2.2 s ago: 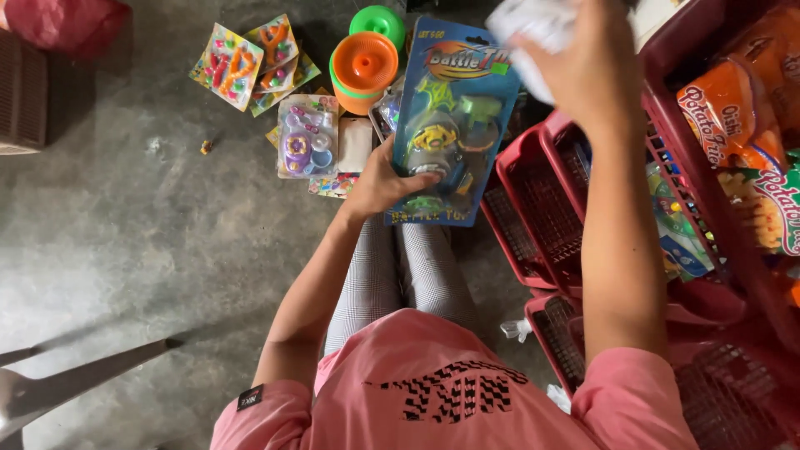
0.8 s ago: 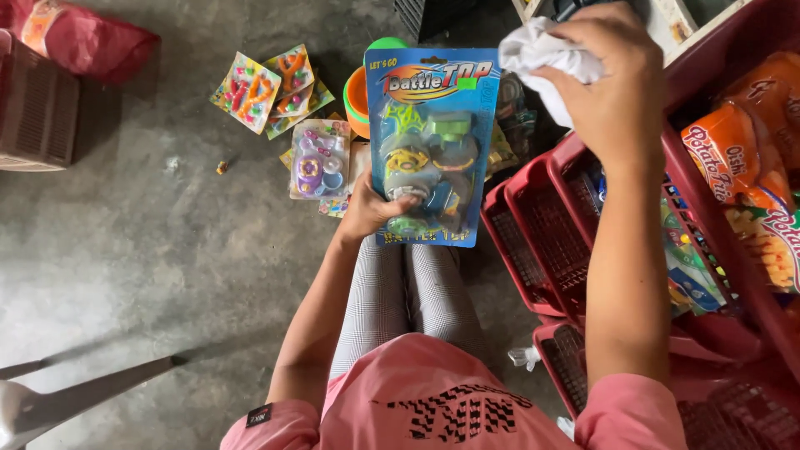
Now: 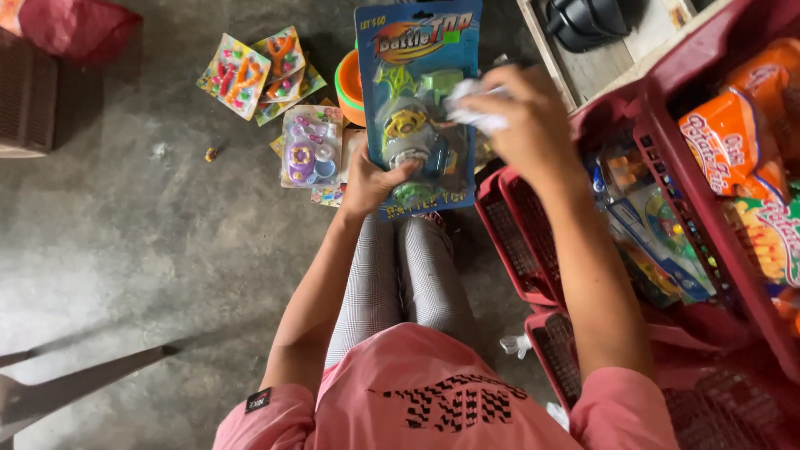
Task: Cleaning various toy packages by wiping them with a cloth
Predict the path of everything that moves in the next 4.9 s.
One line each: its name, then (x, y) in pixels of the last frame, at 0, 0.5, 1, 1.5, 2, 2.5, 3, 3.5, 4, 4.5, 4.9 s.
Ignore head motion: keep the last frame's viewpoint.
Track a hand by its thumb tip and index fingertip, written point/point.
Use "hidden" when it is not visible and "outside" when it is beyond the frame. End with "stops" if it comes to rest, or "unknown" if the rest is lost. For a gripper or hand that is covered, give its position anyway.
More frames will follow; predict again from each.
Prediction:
blue Battle Top toy package: (422, 110) (405, 92) (396, 88) (397, 81) (403, 75) (390, 73) (398, 75) (439, 78) (453, 73) (433, 68) (422, 66)
white cloth: (476, 106) (485, 136) (491, 143) (481, 133) (491, 125) (471, 158) (472, 151) (498, 103) (498, 113) (476, 108) (494, 85)
left hand: (417, 166)/(408, 138) (413, 153)/(393, 121) (415, 140)/(389, 112) (412, 138)/(389, 114) (411, 114)/(391, 104) (399, 104)/(362, 98) (411, 119)/(381, 102) (440, 143)/(422, 106) (447, 141)/(428, 100) (432, 127)/(407, 86) (426, 127)/(399, 82)
right hand: (479, 107)/(463, 102) (498, 143)/(471, 139) (512, 154)/(484, 151) (498, 152)/(466, 128) (498, 147)/(492, 108) (477, 168)/(466, 148) (473, 174)/(474, 143) (509, 114)/(488, 85) (490, 113)/(497, 100) (492, 106)/(482, 98) (518, 97)/(486, 81)

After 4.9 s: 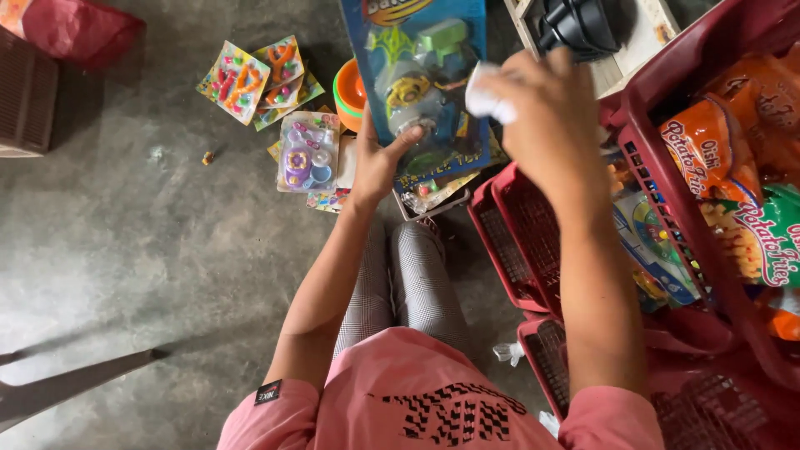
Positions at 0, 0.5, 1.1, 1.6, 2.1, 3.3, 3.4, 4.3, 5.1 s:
blue Battle Top toy package: (419, 75) (449, 66) (457, 62) (462, 77) (470, 99) (455, 181) (454, 179) (466, 184) (453, 174)
white cloth: (489, 95) (471, 82) (433, 104) (436, 120) (427, 153) (457, 212) (480, 188) (463, 203) (503, 184)
left hand: (422, 135)/(396, 90) (439, 147)/(418, 95) (440, 143)/(419, 87) (443, 148)/(419, 92) (443, 175)/(426, 123) (419, 244)/(419, 190) (423, 245)/(419, 192) (445, 237)/(432, 193) (430, 229)/(414, 175)
right hand: (512, 107)/(481, 91) (494, 95)/(471, 64) (446, 118)/(433, 103) (439, 122)/(423, 121) (443, 158)/(420, 145) (484, 203)/(467, 187) (498, 191)/(479, 174) (470, 200)/(467, 175) (515, 189)/(509, 173)

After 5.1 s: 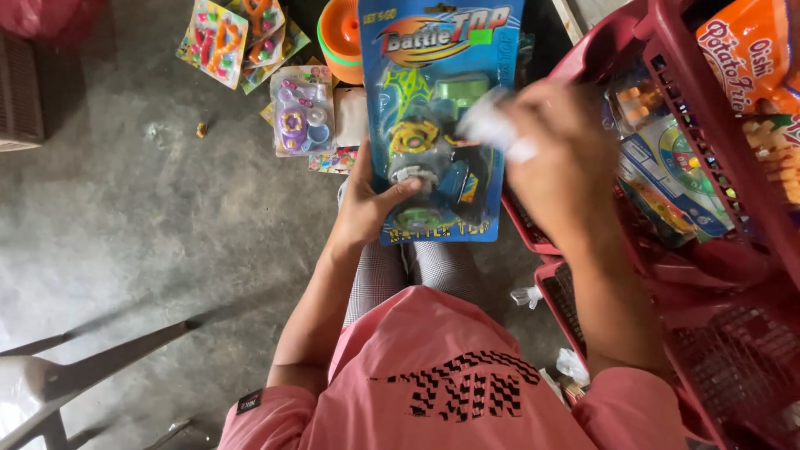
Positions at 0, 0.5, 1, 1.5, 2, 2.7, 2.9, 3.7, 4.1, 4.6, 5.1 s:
blue Battle Top toy package: (439, 122) (444, 117) (437, 106) (441, 101) (429, 101) (388, 91) (389, 89) (409, 128) (375, 81) (344, 107) (330, 122)
white cloth: (492, 126) (462, 161) (457, 159) (467, 162) (476, 158) (440, 152) (437, 165) (521, 154) (385, 170) (452, 176) (495, 149)
left hand: (420, 188)/(397, 130) (427, 186)/(403, 139) (438, 186)/(402, 129) (432, 182)/(400, 129) (420, 176)/(388, 124) (407, 156)/(364, 117) (410, 157)/(366, 119) (357, 121)/(379, 134) (356, 132)/(387, 142) (349, 163)/(358, 148) (328, 177)/(344, 150)
right hand: (507, 130)/(498, 112) (476, 150)/(471, 133) (462, 167)/(457, 152) (480, 166)/(467, 142) (489, 160)/(465, 137) (447, 154)/(449, 160) (447, 176)/(454, 166) (506, 134)/(508, 113) (394, 165)/(382, 149) (458, 189)/(452, 162) (491, 154)/(487, 130)

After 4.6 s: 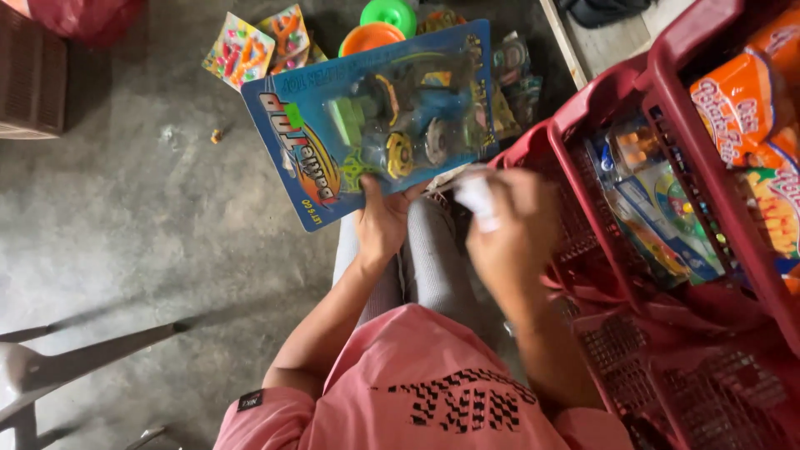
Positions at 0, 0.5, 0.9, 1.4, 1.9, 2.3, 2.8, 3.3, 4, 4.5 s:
blue Battle Top toy package: (375, 122) (360, 135) (376, 131) (399, 109) (430, 110) (423, 107) (420, 113) (434, 112) (433, 116) (442, 130)
white cloth: (474, 195) (514, 174) (506, 186) (467, 181) (500, 196) (476, 173) (541, 188) (485, 170) (531, 193) (458, 162)
left hand: (374, 175)/(383, 162) (353, 186)/(370, 162) (350, 172)/(364, 158) (356, 148)/(381, 144) (386, 137)/(395, 134) (383, 129)/(390, 126) (380, 122)/(391, 128) (415, 145)/(421, 143) (412, 131)/(422, 138) (430, 156)/(441, 156)
right hand: (477, 207)/(475, 181) (509, 179)/(508, 155) (502, 189)/(502, 173) (459, 200)/(462, 156) (517, 192)/(505, 202) (488, 174)/(477, 163) (494, 222)/(499, 226) (462, 196)/(473, 145) (477, 225)/(477, 232) (466, 160)/(447, 144)

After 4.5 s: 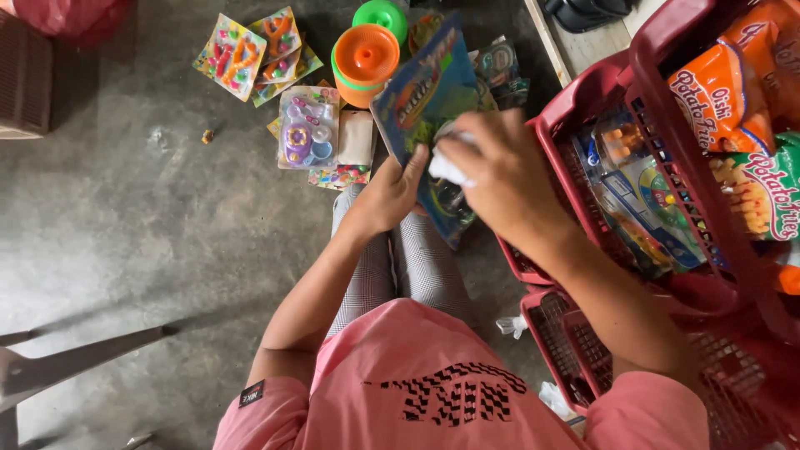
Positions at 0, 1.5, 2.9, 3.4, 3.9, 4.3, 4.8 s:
blue Battle Top toy package: (435, 127) (458, 169) (468, 194) (470, 198) (469, 202) (461, 201) (464, 194)
white cloth: (451, 159) (479, 144) (520, 133) (534, 125) (502, 124) (488, 130) (539, 126)
left hand: (423, 154)/(434, 154) (428, 176)/(432, 187) (439, 189)/(422, 211) (433, 195)/(418, 211) (438, 187)/(426, 193) (433, 188)/(432, 193) (431, 186)/(435, 184)
right hand: (459, 157)/(440, 142) (487, 172)/(451, 148) (493, 159)/(472, 167) (497, 155)/(477, 153) (466, 147)/(447, 132) (458, 157)/(436, 153) (484, 119)/(477, 118)

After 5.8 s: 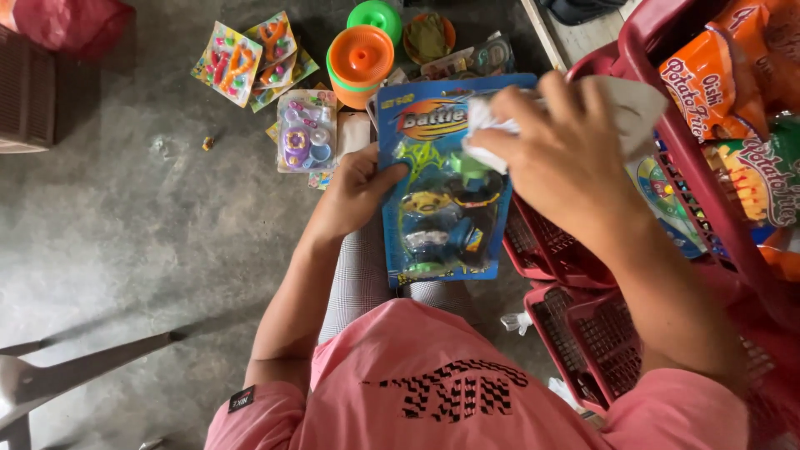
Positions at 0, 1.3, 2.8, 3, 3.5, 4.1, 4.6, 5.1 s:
blue Battle Top toy package: (448, 179) (450, 170) (453, 172) (452, 173) (444, 188) (442, 175) (429, 168) (433, 164)
white cloth: (550, 122) (557, 143) (556, 144) (555, 147) (541, 147) (527, 154) (535, 184) (516, 190)
left hand: (405, 175)/(415, 163) (405, 181)/(418, 166) (411, 177)/(426, 165) (411, 174)/(424, 161) (405, 175)/(419, 162) (399, 169)/(404, 167) (385, 146)/(383, 158) (424, 193)/(397, 137)
right hand: (504, 136)/(480, 132) (476, 141)/(468, 137) (482, 146)/(467, 150) (487, 141)/(475, 143) (456, 163)/(450, 151) (480, 143)/(458, 143) (513, 161)/(519, 132) (496, 159)/(504, 160)

